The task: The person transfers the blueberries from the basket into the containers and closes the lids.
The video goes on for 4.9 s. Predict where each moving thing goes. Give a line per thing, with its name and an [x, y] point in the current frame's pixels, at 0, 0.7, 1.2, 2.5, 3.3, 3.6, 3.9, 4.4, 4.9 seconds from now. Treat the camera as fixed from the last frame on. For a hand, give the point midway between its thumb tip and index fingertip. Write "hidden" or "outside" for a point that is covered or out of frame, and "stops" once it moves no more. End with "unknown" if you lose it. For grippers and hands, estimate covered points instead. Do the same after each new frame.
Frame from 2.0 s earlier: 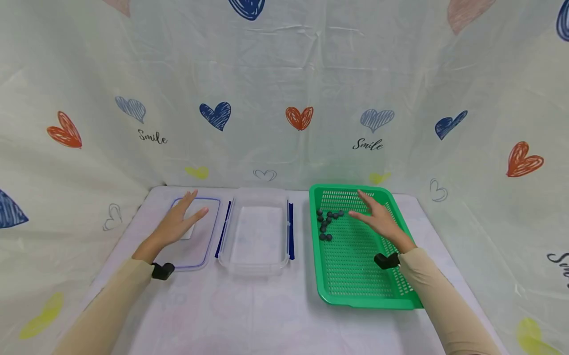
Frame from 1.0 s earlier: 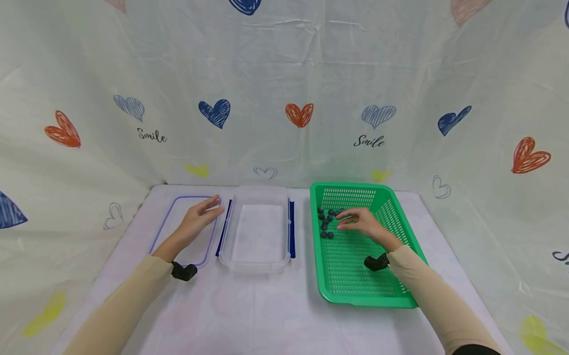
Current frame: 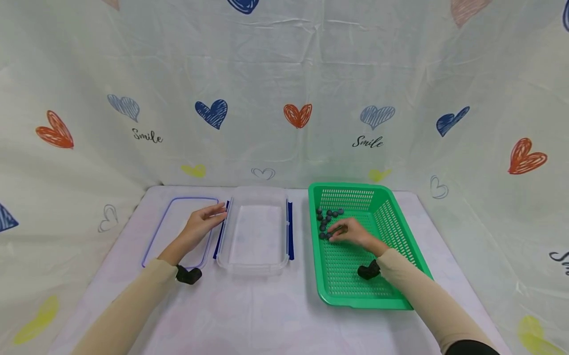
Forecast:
blueberry: [328, 236] [328, 234] [329, 228] [330, 199] [312, 193] [304, 192] [296, 190] [281, 195] [271, 199]
right hand: [328, 238] [328, 237] [330, 231] [330, 201] [312, 193] [304, 193] [295, 192] [280, 195] [270, 199]

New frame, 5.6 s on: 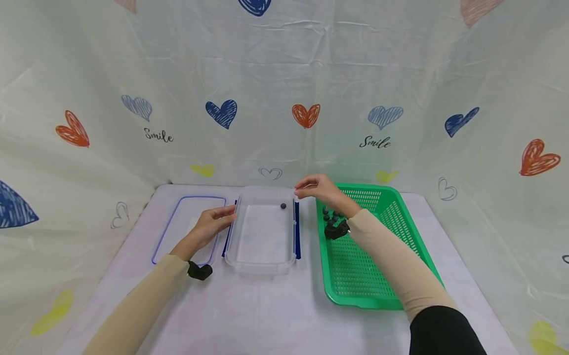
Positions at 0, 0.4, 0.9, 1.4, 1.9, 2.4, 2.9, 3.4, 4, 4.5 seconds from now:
right hand: [293, 192] [306, 189] [322, 194] [333, 206] [336, 217] [333, 229] [330, 235] stops

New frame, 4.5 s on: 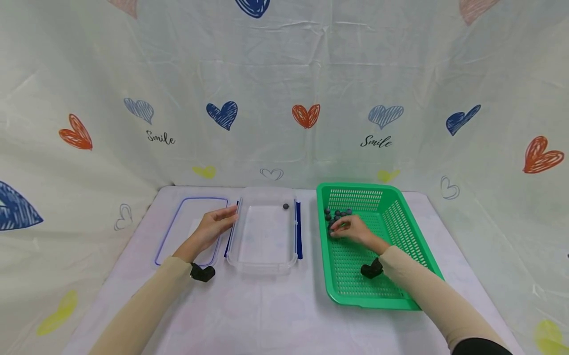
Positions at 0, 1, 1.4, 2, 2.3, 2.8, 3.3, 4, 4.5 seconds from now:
blueberry: [330, 231] [337, 212] [332, 201] [315, 197] [306, 197] [288, 198] [287, 233] stops
right hand: [331, 234] [338, 213] [333, 204] [316, 198] [306, 198] [288, 199] [284, 198] [303, 192] [319, 197]

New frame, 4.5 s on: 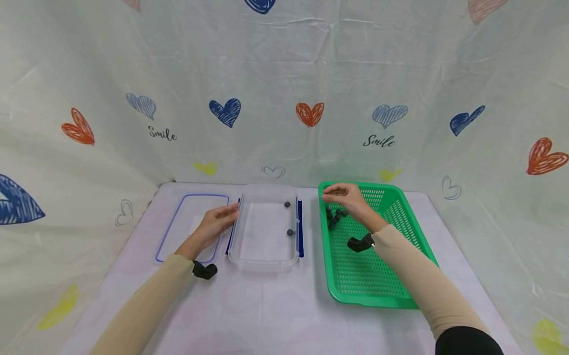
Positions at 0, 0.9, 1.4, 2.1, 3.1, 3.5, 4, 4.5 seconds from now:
blueberry: [332, 226] [332, 226] [332, 226] [332, 226] [332, 225] [334, 223] [337, 211] [335, 202]
right hand: [321, 196] [332, 213] [333, 223] [333, 228] [332, 228] [335, 226] [338, 213] [337, 202]

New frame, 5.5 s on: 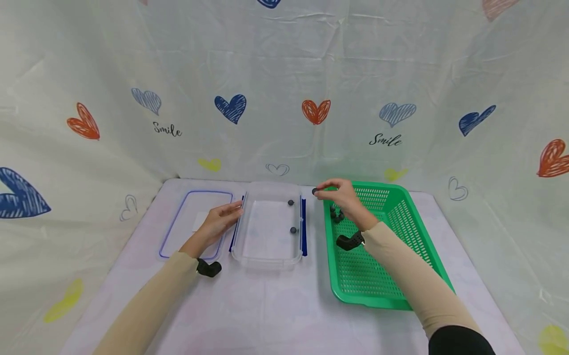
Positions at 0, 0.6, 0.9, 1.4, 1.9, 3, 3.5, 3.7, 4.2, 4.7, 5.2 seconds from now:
blueberry: [315, 191] [300, 194] [293, 195] [287, 205] stops
right hand: [313, 192] [298, 194] [291, 195] [286, 196] [291, 194] [322, 192] [332, 195] [335, 198] [339, 203] [341, 207] [341, 211]

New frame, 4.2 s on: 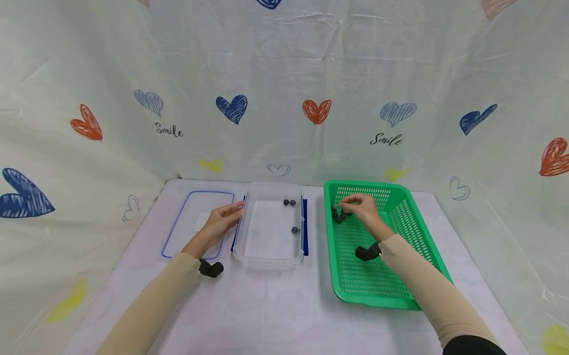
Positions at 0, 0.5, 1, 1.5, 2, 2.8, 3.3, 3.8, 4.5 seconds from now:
blueberry: [342, 216] [342, 216] [342, 216] [342, 216] [342, 216] [343, 215] [344, 213] [347, 207] [348, 202]
right hand: [340, 203] [342, 207] [342, 210] [342, 214] [343, 215] [342, 216] [343, 213] [347, 206] [348, 199]

